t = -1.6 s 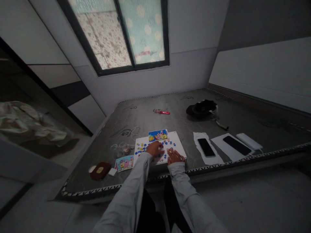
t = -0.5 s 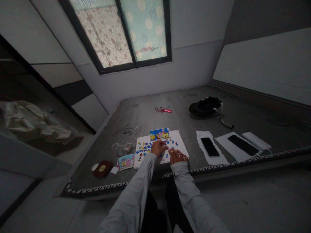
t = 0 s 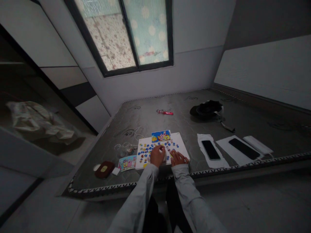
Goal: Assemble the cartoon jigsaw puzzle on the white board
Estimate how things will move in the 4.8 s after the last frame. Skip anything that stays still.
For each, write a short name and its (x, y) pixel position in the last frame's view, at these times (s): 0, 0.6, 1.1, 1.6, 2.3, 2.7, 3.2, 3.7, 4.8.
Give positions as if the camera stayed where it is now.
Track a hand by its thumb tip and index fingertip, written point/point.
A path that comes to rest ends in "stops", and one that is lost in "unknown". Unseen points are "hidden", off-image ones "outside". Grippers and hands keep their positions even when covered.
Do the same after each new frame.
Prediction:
small jigsaw piece: (163, 147) (143, 169) (142, 170) (141, 172) (140, 172) (140, 171) (141, 170) (143, 170) hidden
left hand: (163, 149)/(164, 148) (144, 170)/(145, 171) (142, 171)/(143, 171) (140, 173)/(142, 174) (140, 173)/(141, 174) (141, 173)/(142, 173) (141, 172)/(142, 173) (143, 171)/(143, 172) (145, 171)/(147, 172)
right hand: (173, 158)/(171, 152) (176, 156)/(174, 151) (181, 158)/(180, 155) (178, 159)/(177, 155) (173, 159)/(173, 155) (173, 159)/(172, 155) (174, 159)/(173, 155) (175, 159)/(174, 155) (169, 147)/(169, 147)

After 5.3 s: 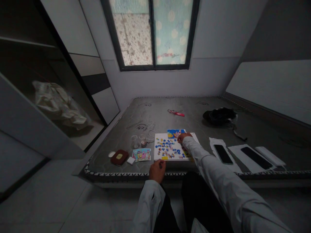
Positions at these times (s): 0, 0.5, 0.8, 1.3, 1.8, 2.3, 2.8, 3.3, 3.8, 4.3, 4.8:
small blue jigsaw piece: hidden (182, 137) (189, 148) stops
left hand: (164, 163)/(165, 164) (169, 163)/(170, 164) (180, 165)/(180, 165) (186, 167)/(186, 166) (182, 166)/(182, 166) (178, 167)/(178, 167) (170, 169)/(171, 169) stops

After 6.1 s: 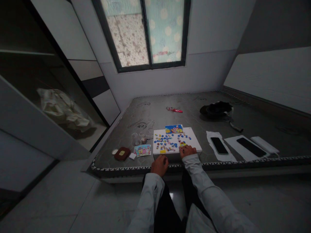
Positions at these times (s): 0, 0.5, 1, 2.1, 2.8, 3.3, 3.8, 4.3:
yellow SpongeBob puzzle section: (182, 144) (182, 144) (182, 144) (185, 146) (189, 145) stops
left hand: (166, 160)/(167, 160) (166, 160)/(167, 160) (166, 160)/(167, 160) (167, 160)/(168, 160) (166, 160)/(167, 160) (165, 159)/(166, 159) (158, 156)/(159, 156) (152, 143)/(153, 142)
right hand: (180, 148)/(180, 148) (178, 150)/(177, 148) (178, 149)/(178, 148) (185, 147)/(186, 143) (188, 146)/(189, 142) (180, 147)/(179, 144) (177, 147)/(177, 145) (177, 146)/(177, 144)

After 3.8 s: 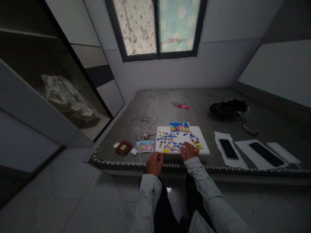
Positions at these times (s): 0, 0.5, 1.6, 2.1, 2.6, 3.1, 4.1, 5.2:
small pinkish jigsaw piece: (159, 139) (159, 139) (158, 136) (153, 134) (154, 143) (173, 157) (174, 160) (175, 160)
left hand: (161, 156)/(162, 156) (155, 140)/(156, 140) (158, 136)/(156, 135) (154, 135)/(154, 134) (155, 144)/(154, 141) (171, 158)/(173, 157) (173, 163)/(173, 159) (173, 163)/(175, 160)
right hand: (183, 147)/(182, 144) (183, 146)/(182, 144) (183, 146)/(182, 145) (183, 146)/(182, 145) (183, 147)/(182, 147) (175, 160)/(174, 156) (174, 162)/(174, 159) (174, 162)/(175, 161)

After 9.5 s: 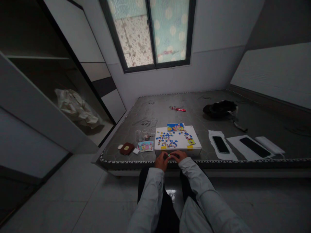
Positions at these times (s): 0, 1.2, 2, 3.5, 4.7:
small pinkish jigsaw piece: (170, 155) (170, 155) (170, 155) (172, 150) (171, 146)
right hand: (171, 156)/(170, 155) (172, 156)/(171, 155) (172, 156)/(172, 155) (172, 151)/(173, 151) (171, 146)/(172, 146)

